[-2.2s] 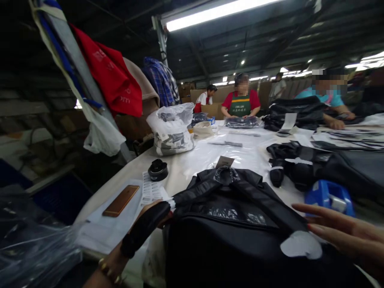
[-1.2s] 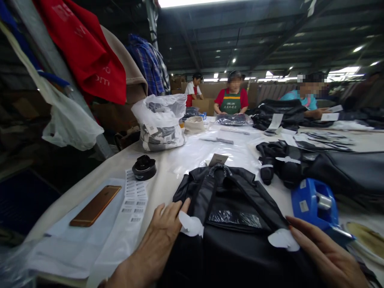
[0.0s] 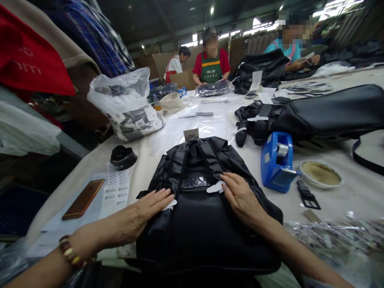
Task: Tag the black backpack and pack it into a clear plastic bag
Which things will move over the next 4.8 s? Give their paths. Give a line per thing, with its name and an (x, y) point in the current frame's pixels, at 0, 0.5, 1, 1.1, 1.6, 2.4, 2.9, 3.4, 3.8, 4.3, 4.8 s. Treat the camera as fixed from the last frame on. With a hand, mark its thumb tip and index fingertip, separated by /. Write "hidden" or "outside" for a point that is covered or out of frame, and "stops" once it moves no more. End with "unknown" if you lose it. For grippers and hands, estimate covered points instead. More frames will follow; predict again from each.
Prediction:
black backpack: (204, 206) (222, 204) (210, 195) (206, 195) (178, 183) (168, 166) (165, 161) (154, 141) stops
black and white hang tags: (191, 134) (191, 134) (191, 134) (191, 134) (191, 134) (193, 138) (186, 131) (182, 146) (185, 149) (189, 153) (188, 153)
left hand: (149, 215)/(172, 199) (192, 198)/(190, 180) (192, 198)/(189, 176) (191, 190)/(189, 168) (208, 162)/(208, 152) (209, 167)/(207, 154) (205, 161)/(204, 151) (180, 144)/(185, 145) (183, 147)/(184, 145) (185, 148)/(187, 147) (186, 149)/(188, 148)
right hand: (225, 185)/(219, 177) (225, 186)/(219, 177) (224, 188)/(218, 178) (224, 188)/(218, 179) (221, 194)/(217, 185) (202, 139)/(199, 133) (192, 128)/(192, 130) (194, 148)/(190, 150) (191, 139)/(186, 137) (196, 136)/(196, 134) (188, 137)/(189, 135)

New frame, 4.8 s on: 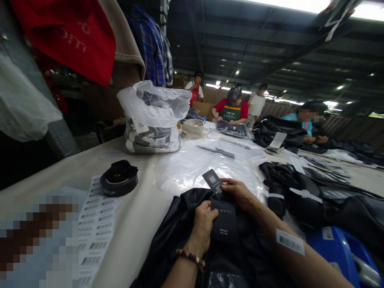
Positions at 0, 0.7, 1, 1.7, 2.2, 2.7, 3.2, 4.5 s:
black and white hang tags: (222, 218) (222, 217) (225, 222) (227, 222) (227, 222) (228, 220) (229, 225) (232, 216)
left hand: (221, 211)/(219, 206) (224, 210)/(220, 206) (225, 209)/(221, 206) (223, 209)/(220, 207) (224, 209)/(222, 207) (223, 213)/(222, 208) (225, 217)/(223, 212) (220, 212)/(220, 205)
right hand: (220, 187)/(219, 182) (220, 209)/(214, 209) (223, 249)/(216, 204) (239, 214)/(231, 205) (244, 216)/(236, 209) (248, 210)/(243, 206) (251, 212)/(247, 209) (256, 209)/(257, 208)

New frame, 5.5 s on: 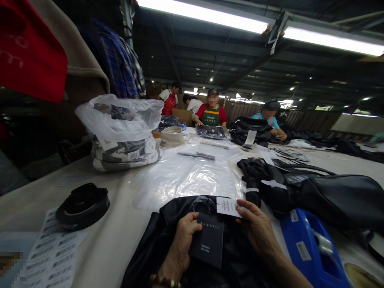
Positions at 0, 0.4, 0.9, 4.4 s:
black and white hang tags: (214, 234) (213, 232) (210, 230) (203, 237)

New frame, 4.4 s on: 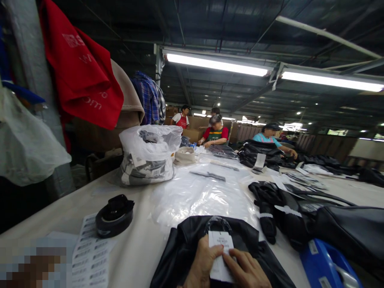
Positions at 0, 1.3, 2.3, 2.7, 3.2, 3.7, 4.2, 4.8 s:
black and white hang tags: (221, 254) (219, 270) (223, 268) (223, 269) (224, 268) (221, 270) (219, 265) (220, 260)
left hand: (225, 247)/(224, 240) (210, 243)/(215, 232) (210, 248)/(218, 242) (206, 248)/(217, 244) (207, 249)/(217, 248) (208, 246)/(214, 235) (211, 247)/(214, 236) (217, 248)/(215, 237)

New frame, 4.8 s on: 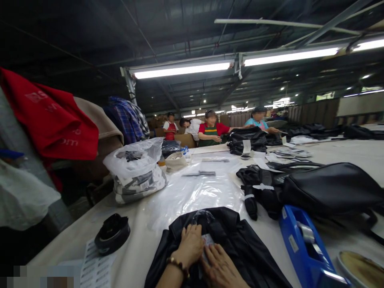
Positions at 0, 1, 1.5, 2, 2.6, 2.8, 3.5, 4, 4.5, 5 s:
black and white hang tags: (206, 246) (205, 258) (208, 241) stops
clear plastic bag: (197, 189) (197, 189) (197, 189) (197, 189) (197, 189) (197, 189) (196, 192) (195, 191) (193, 193) (189, 193)
left hand: (200, 237)/(201, 228) (212, 218)/(205, 210) (211, 219)/(205, 211) (211, 217)/(206, 213) (213, 218)/(208, 214) (214, 219)/(208, 214) (214, 219)/(208, 214) (214, 219)/(208, 214) (209, 213)/(207, 208) (199, 212)/(199, 199)
right hand: (202, 272)/(200, 257) (201, 278)/(202, 266) unknown

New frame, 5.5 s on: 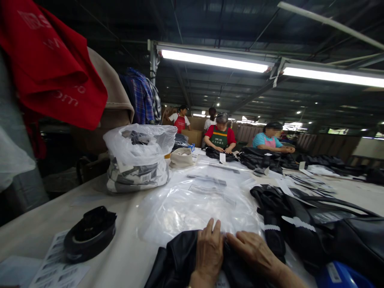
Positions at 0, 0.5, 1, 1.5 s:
left hand: (217, 235)/(220, 222) (200, 228)/(207, 228) (198, 229)/(207, 227) (188, 225)/(196, 220)
right hand: (236, 239)/(229, 239) (249, 256)/(240, 251) (255, 257)/(245, 254) (269, 246)/(251, 236)

